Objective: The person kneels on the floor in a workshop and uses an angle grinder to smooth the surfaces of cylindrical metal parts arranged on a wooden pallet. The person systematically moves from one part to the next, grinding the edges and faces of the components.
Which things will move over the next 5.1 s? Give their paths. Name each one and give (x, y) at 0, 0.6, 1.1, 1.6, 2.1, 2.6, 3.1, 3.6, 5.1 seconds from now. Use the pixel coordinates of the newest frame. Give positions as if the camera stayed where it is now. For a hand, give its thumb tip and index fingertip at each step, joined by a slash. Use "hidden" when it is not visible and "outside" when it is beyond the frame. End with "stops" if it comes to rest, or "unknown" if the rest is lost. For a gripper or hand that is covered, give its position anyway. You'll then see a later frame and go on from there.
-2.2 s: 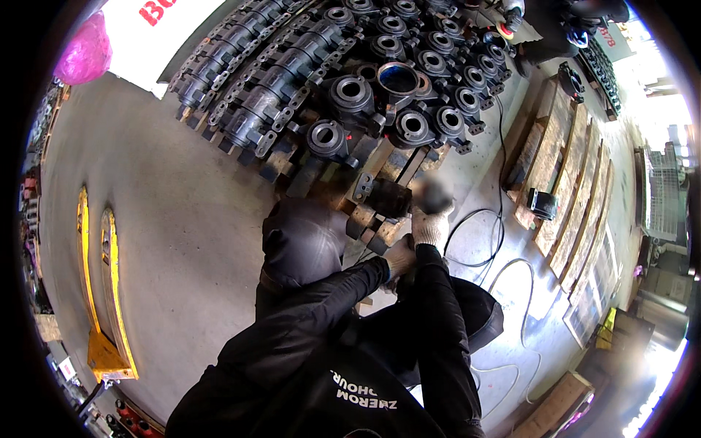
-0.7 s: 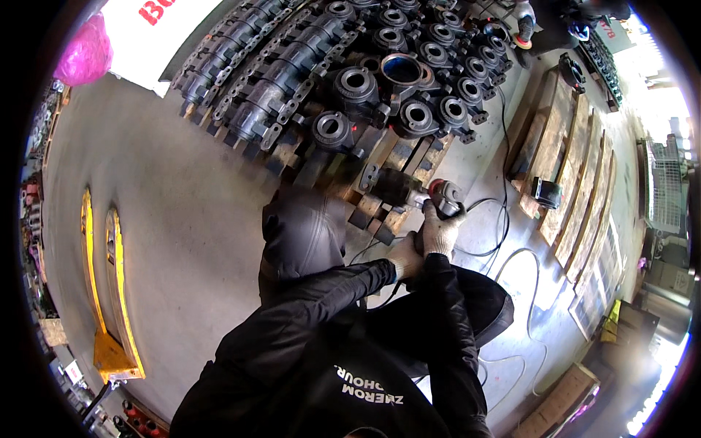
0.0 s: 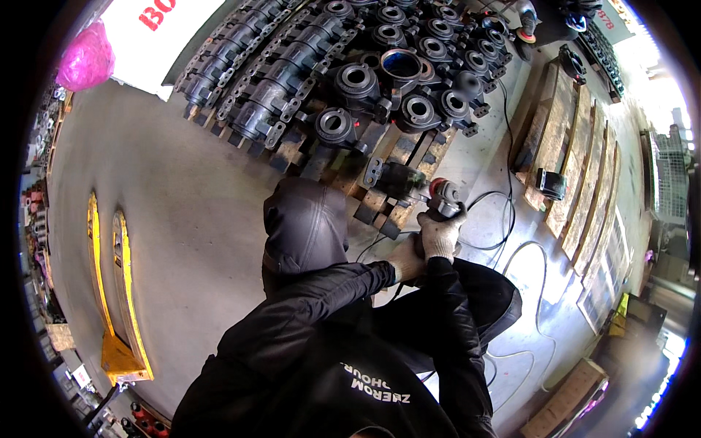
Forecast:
angle grinder with red cup brush: (440, 210) (517, 208) (530, 226) (505, 214) (453, 205) (451, 203) (451, 203) (450, 203) (465, 211)
left hand: (437, 262)/(423, 241) (412, 203)/(397, 179) (376, 190)/(381, 154) (473, 273)/(467, 239) (450, 259)/(429, 239) (449, 257)/(441, 242) (446, 255)/(432, 241) (443, 256)/(430, 244) (451, 266)/(438, 244)
right hand: (421, 212)/(456, 204) (519, 194)/(541, 196) (538, 211)/(548, 215) (503, 204)/(530, 206) (443, 199)/(472, 202) (436, 197)/(467, 198) (438, 198)/(466, 200) (440, 201)/(468, 203) (454, 208)/(484, 208)

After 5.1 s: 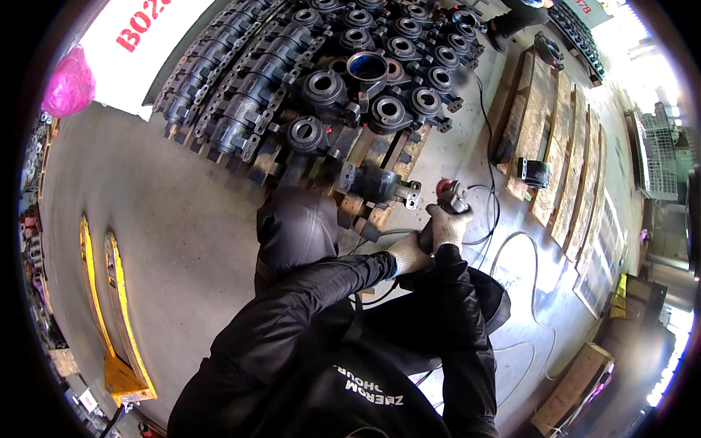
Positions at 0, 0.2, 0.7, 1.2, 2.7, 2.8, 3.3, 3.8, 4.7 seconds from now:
angle grinder with red cup brush: (446, 209) (470, 202) (485, 211) (505, 219) (504, 213) stops
black cast metal bearing housing: (378, 184) (378, 184) (376, 183) (371, 182) (366, 188) (361, 184) (354, 179) (353, 178) (359, 177)
left hand: (435, 266)/(421, 245) (453, 267)/(441, 236) (360, 200)/(345, 162) (344, 177)/(349, 162) (336, 196)/(332, 179) (333, 189)/(330, 177) (331, 192)/(325, 176) (328, 188)/(322, 178) (351, 207)/(356, 210)
right hand: (434, 207)/(466, 206) (458, 196)/(494, 192) (499, 189)/(507, 191) (520, 196)/(530, 202) (518, 193)/(528, 195) (518, 191)/(528, 194) stops

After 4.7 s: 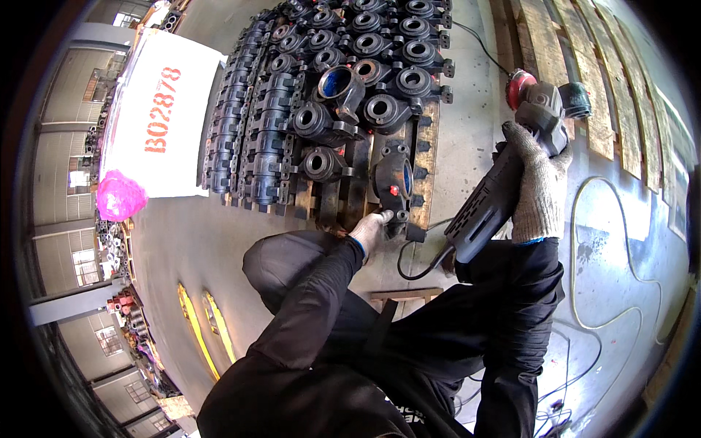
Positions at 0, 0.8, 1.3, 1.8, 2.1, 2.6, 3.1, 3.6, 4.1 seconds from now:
black cast metal bearing housing: (393, 182) (399, 180) (398, 182) (397, 185) (396, 185) (398, 185) (395, 187) (397, 189) (382, 200)
left hand: (393, 213)/(400, 215) (393, 210)/(399, 213) (397, 217)/(393, 219) (403, 221)/(389, 215) (409, 222)/(396, 217) (416, 196)/(421, 202) (397, 192)/(413, 201) (387, 185)/(415, 191) (367, 196)/(386, 206)
right hand: (507, 129)/(546, 130) (494, 135)/(535, 129) (504, 141)/(541, 136) (503, 141)/(540, 136) (499, 142)/(536, 136) (500, 142)/(535, 136) (513, 142)/(544, 138) (512, 143)/(545, 137) (518, 139)/(550, 140)

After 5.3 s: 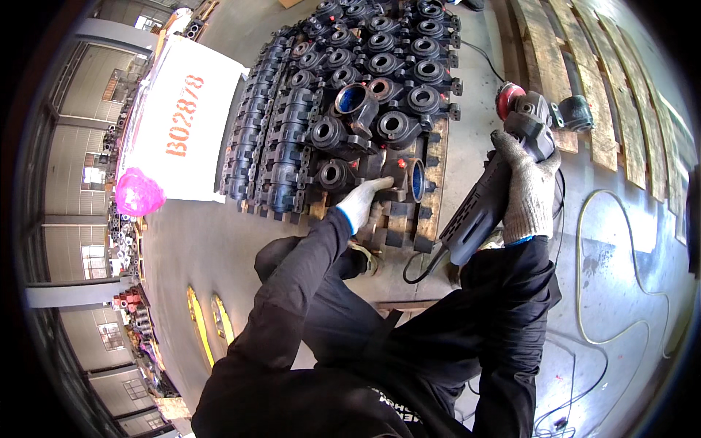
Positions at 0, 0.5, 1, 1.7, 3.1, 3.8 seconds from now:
angle grinder with red cup brush: (503, 168) (521, 176) (515, 174) (513, 173) (445, 219) (434, 211)
black cast metal bearing housing: (398, 177) (418, 180) (411, 186) (412, 180) (400, 184) (400, 184)
left hand: (386, 181)/(393, 193) (422, 174)/(412, 177) (406, 188)/(395, 177) (401, 161)/(376, 153) (460, 279)/(449, 262) (459, 263)/(457, 248)
right hand: (498, 137)/(534, 140) (518, 145)/(556, 147) (510, 145)/(544, 144) (506, 149)/(544, 147) (428, 214)/(465, 199) (412, 210)/(447, 187)

